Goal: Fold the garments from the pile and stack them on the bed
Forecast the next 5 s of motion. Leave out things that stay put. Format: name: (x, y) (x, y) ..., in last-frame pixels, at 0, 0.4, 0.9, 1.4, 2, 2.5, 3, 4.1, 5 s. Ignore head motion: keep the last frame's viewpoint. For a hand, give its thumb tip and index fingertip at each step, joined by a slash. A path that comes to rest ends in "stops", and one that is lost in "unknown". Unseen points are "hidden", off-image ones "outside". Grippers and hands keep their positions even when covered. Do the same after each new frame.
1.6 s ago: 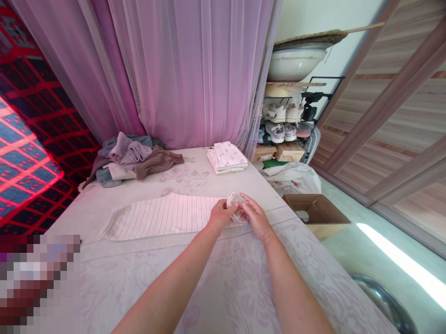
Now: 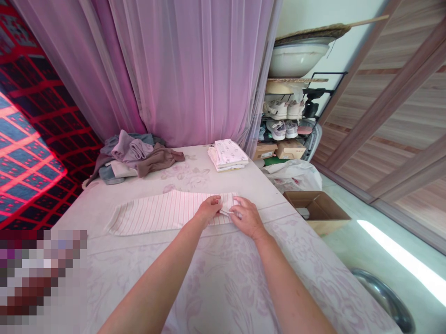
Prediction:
right hand: (233, 214)/(229, 213) (231, 214)/(227, 215) (232, 210)/(229, 199) (228, 217)/(225, 207) (225, 217)/(223, 219) (223, 215)/(221, 202) (227, 212)/(227, 200) (233, 194)/(232, 197) (246, 205)/(243, 199)

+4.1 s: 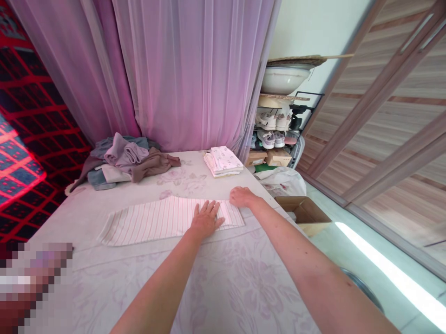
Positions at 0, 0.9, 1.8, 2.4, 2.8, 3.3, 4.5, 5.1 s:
left hand: (223, 218)/(220, 204) (208, 227)/(205, 212) (160, 244)/(158, 227) (178, 249)/(179, 232) (149, 248)/(143, 231) (136, 247)/(128, 232) (133, 248)/(126, 233) unknown
right hand: (231, 200)/(229, 203) (245, 211)/(240, 204) (245, 222)/(243, 216) (179, 249)/(179, 234) (181, 250)/(181, 232) (182, 249)/(186, 229) (226, 225)/(226, 216) (228, 221)/(225, 217)

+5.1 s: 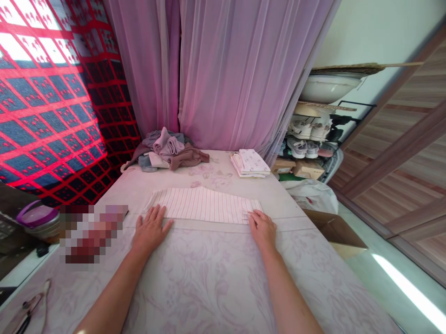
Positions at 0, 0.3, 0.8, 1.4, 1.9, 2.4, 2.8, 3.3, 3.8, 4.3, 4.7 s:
right hand: (251, 217)/(248, 213) (246, 220)/(244, 215) (256, 214)/(253, 211) (223, 200)/(220, 197) (204, 209)/(202, 208) (203, 205)/(204, 198) (204, 205)/(203, 199) (210, 200)/(206, 198) (209, 207)/(208, 198) (240, 199)/(242, 194) (231, 198)/(232, 197)

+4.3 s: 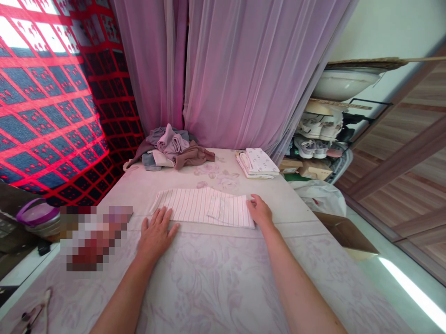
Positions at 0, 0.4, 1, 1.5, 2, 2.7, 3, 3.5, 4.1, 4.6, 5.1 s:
white pants with pink stripes: (207, 206) (207, 205) (207, 205) (207, 205) (207, 205) (207, 205) (207, 204) (219, 202) (219, 207) (226, 199) (226, 208)
left hand: (176, 223)/(171, 210) (175, 224)/(170, 210) (176, 223)/(170, 210) (176, 222)/(172, 210) (169, 222)/(172, 215) (155, 217)/(163, 216) (156, 218)/(163, 216) (154, 216)/(162, 215) (161, 217)/(162, 213) (161, 213)/(162, 210) (159, 180)/(157, 185)
right hand: (249, 200)/(251, 195) (239, 199)/(240, 198) (245, 200)/(244, 193) (236, 215)/(235, 204) (253, 229)/(247, 218) (228, 219)/(226, 212) (226, 214)/(221, 209) unknown

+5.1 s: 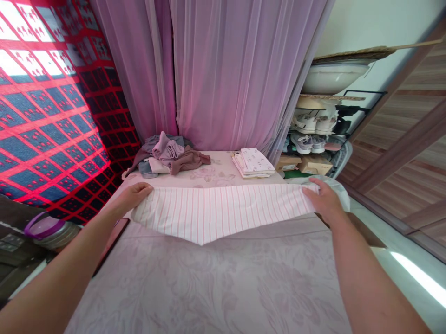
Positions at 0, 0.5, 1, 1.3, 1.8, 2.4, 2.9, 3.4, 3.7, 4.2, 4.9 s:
left hand: (152, 187)/(151, 192) (177, 216)/(177, 208) (180, 223)/(183, 216) (181, 225)/(181, 214) (179, 224)/(180, 214) (179, 224)/(178, 213) (184, 223)/(186, 214) (215, 231)/(212, 216) (215, 231)/(213, 216) (214, 230)/(213, 216) (211, 228)/(212, 216)

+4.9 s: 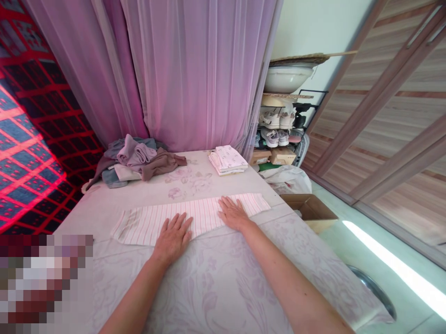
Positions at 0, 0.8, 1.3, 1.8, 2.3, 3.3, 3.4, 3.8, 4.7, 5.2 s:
left hand: (189, 232)/(191, 219) (190, 233)/(191, 219) (189, 234)/(191, 219) (217, 215)/(217, 207) (171, 215)/(170, 206) (127, 216)/(128, 213) (126, 218)/(128, 215) (132, 217)/(134, 218) (164, 208)/(165, 207) (174, 208)/(173, 208)
right hand: (219, 210)/(219, 200) (226, 201)/(227, 193) (219, 208)/(221, 197) (225, 212)/(225, 203) stops

